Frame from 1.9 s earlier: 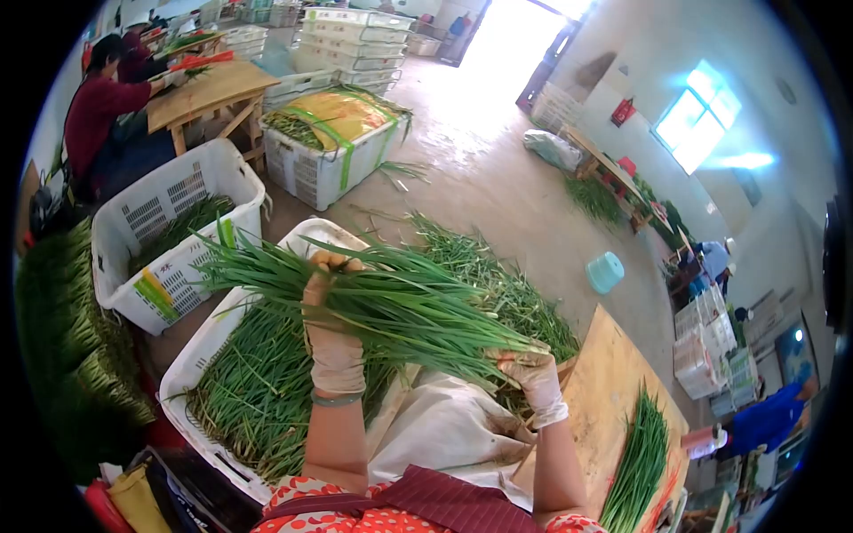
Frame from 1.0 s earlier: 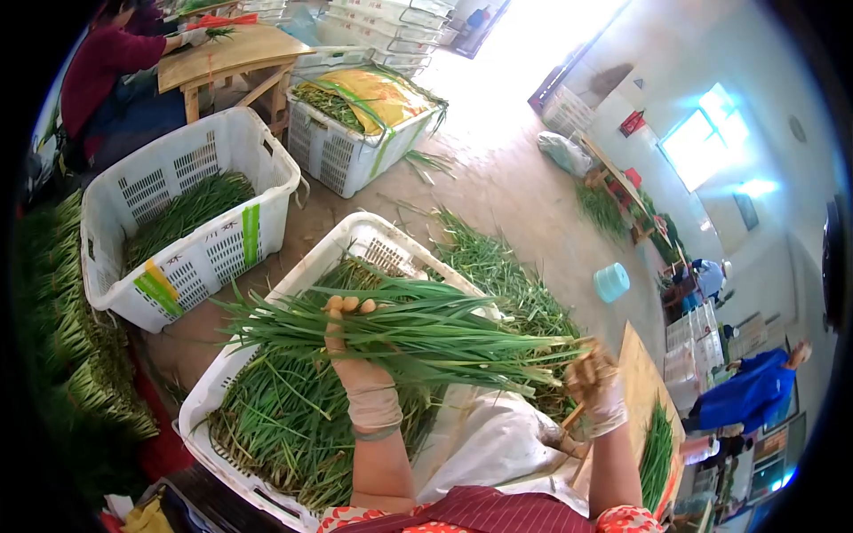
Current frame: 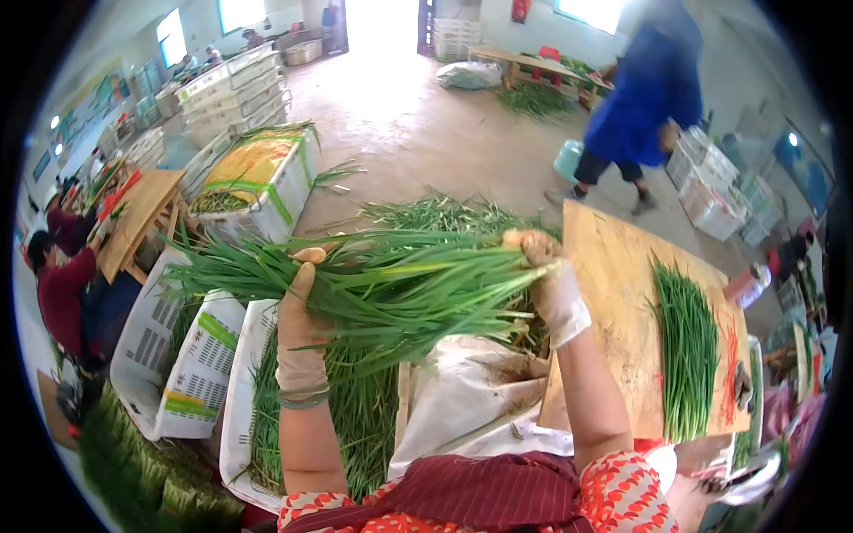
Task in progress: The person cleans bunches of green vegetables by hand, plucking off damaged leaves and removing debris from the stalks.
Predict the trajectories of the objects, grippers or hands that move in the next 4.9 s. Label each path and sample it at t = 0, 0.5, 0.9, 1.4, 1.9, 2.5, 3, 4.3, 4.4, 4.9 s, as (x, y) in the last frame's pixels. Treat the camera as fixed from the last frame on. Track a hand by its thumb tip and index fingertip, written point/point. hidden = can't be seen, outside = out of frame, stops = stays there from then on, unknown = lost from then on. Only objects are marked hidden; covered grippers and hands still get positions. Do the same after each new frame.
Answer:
bunch of green garlic chives: (380, 286) (457, 258) (456, 255) (420, 262) (473, 266) (429, 271) (415, 273) (420, 288) (434, 287) (404, 293)
left hand: (303, 268)/(314, 255) (323, 235)/(337, 211) (353, 222)/(367, 193) (315, 253)/(332, 227) (354, 245)/(363, 220) (329, 256)/(344, 232) (313, 263)/(326, 238) (274, 264)/(290, 241) (309, 260)/(322, 236) (306, 262)/(326, 243)
right hand: (528, 238)/(513, 238) (561, 277)/(554, 266) (650, 256)/(648, 252) (590, 249)/(575, 233) (553, 255)/(540, 257) (545, 255)/(544, 242) (583, 235)/(570, 230) (544, 244)/(532, 245) (560, 237)/(548, 241) (517, 273)/(517, 246)

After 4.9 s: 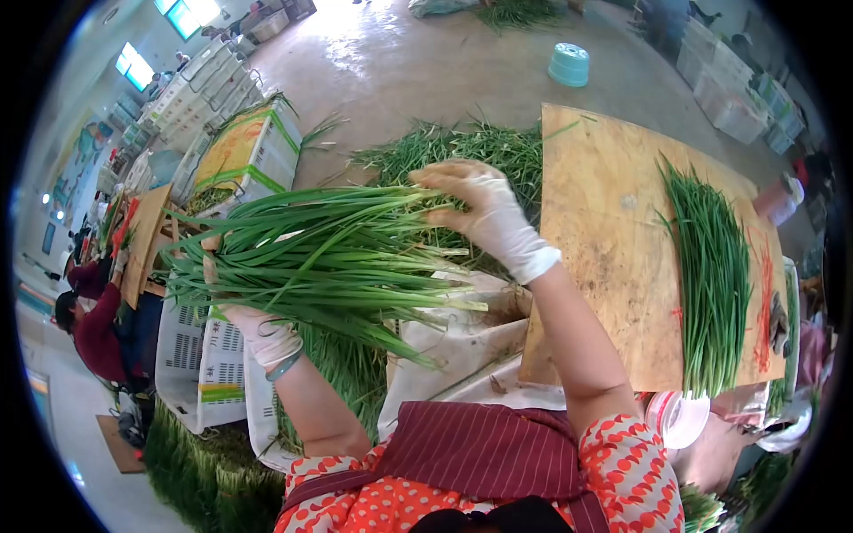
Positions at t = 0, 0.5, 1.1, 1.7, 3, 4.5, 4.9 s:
bunch of green garlic chives: (317, 257) (303, 274) (298, 284) (296, 291) (304, 271) (293, 253) (300, 250)
left hand: (209, 259)/(227, 234) (204, 285)/(211, 252) (190, 286)/(180, 266) (178, 275)/(180, 264) (195, 255)/(204, 242) (188, 264)/(194, 255) (197, 249)/(205, 240)
right hand: (431, 209)/(423, 177) (406, 279)/(403, 259) (490, 200)/(470, 223) (440, 161)/(420, 166) (415, 250)/(418, 236) (548, 178)/(554, 166) (415, 253)/(387, 222)

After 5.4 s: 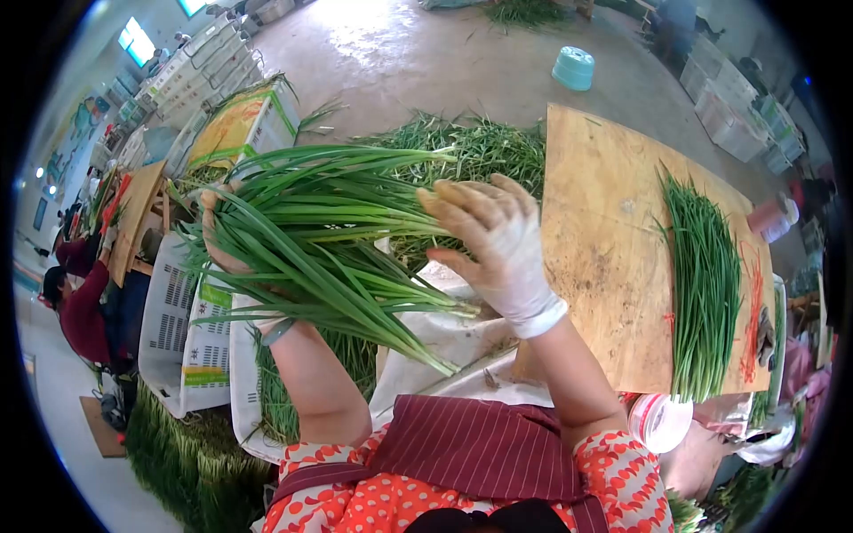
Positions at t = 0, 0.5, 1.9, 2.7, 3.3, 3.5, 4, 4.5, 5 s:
bunch of green garlic chives: (317, 233) (323, 245) (317, 246) (314, 253) (309, 255) (311, 254) (300, 266) (296, 270) (300, 276)
single green chive leaf: hidden hidden hidden hidden hidden hidden (555, 166) (470, 196) hidden
left hand: (210, 211)/(220, 190) (210, 213)/(219, 195) (206, 220)/(214, 198) (194, 245)/(198, 237) (191, 243)/(185, 230) (196, 245)/(190, 232) (191, 261)/(188, 259) (187, 265)/(182, 262) (184, 264)/(177, 262)
right hand: (440, 244)/(438, 200) (524, 158)/(510, 162) (576, 168)/(562, 160) (444, 207)/(440, 209) (430, 218)/(423, 220) (438, 222)/(440, 216) (572, 173)/(573, 163) (494, 208)/(488, 206) (421, 193)/(406, 196)

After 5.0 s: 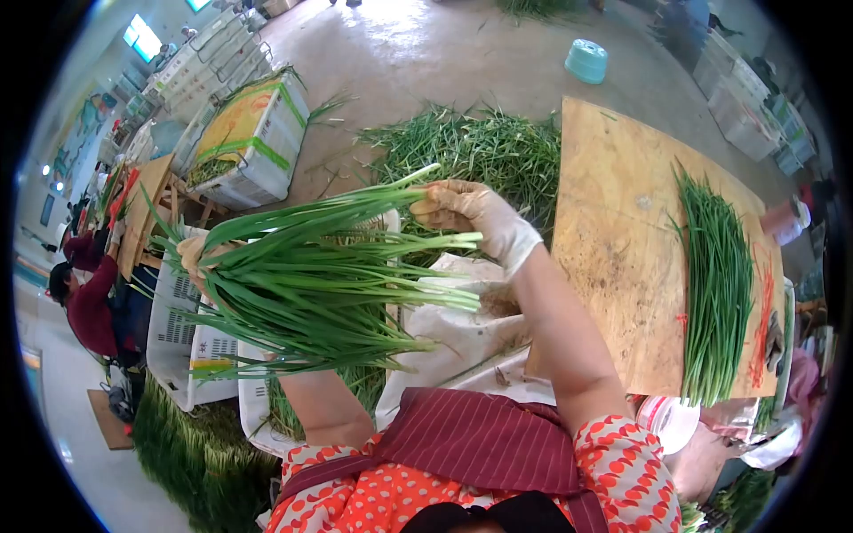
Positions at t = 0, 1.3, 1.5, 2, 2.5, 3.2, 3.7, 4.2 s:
bunch of green garlic chives: (309, 273) (306, 277) (296, 260) (310, 225) (324, 212) (323, 209) (350, 216) (347, 231)
left hand: (189, 262)/(182, 261) (186, 274)/(177, 262) (188, 245)/(182, 232) (200, 223)/(195, 209) (208, 218)/(205, 204) (222, 203)/(220, 191) (230, 192)/(230, 181) (99, 254)/(98, 247)
right hand: (435, 188)/(420, 191) (466, 194)/(468, 160) (480, 188)/(469, 189) (406, 248)/(396, 229) (435, 212)/(419, 213) (429, 231)/(414, 216) (480, 199)/(470, 191) (470, 192)/(461, 195)

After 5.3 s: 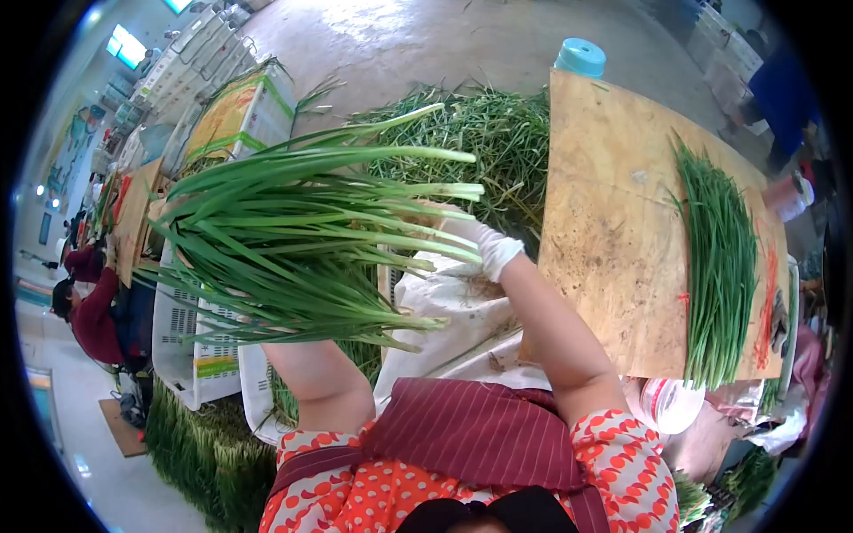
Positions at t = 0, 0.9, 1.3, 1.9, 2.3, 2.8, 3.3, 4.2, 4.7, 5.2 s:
bunch of green garlic chives: (293, 233) (313, 162) (348, 116) (428, 109) (445, 97) (454, 101) (428, 128) (401, 122) (394, 125) (380, 128)
left hand: (157, 219)/(157, 213) (198, 127)/(204, 121) (236, 55)/(255, 45) (346, 16)/(364, 15) (349, 15)/(366, 11) (368, 23)/(385, 19) (331, 58)/(347, 55) (281, 74)/(293, 72) (290, 86)/(303, 82) (286, 104)/(294, 96)
right hand: (418, 205)/(395, 204) (535, 195)/(527, 170) (480, 182)/(476, 167) (573, 157)/(548, 153) (563, 139)/(547, 148) (532, 82)/(532, 91) (654, 108)/(643, 113) (540, 125)/(526, 128) (555, 138)/(546, 142) (558, 156)/(549, 136)

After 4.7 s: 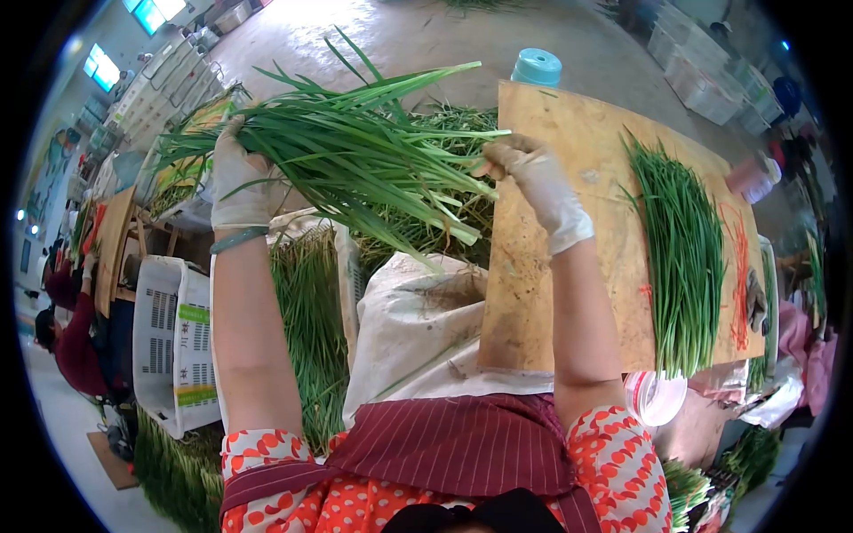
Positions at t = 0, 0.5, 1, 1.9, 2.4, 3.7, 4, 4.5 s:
bunch of green garlic chives: (340, 149) (327, 152) (313, 156) (342, 143) (328, 146) (339, 147) (334, 151) (317, 153)
left hand: (244, 118)/(256, 113) (242, 135)/(249, 127) (224, 146)/(241, 137) (252, 128)/(260, 117) (252, 152)/(246, 144) (254, 139)/(257, 128) (241, 145)/(252, 131) (237, 169)/(238, 154)
right hand: (485, 148)/(479, 152) (488, 164)/(479, 146) (590, 110)/(574, 109) (575, 127)/(558, 119) (484, 168)/(489, 147) (451, 134)/(439, 137) (456, 142)/(445, 149) (586, 112)/(573, 108)

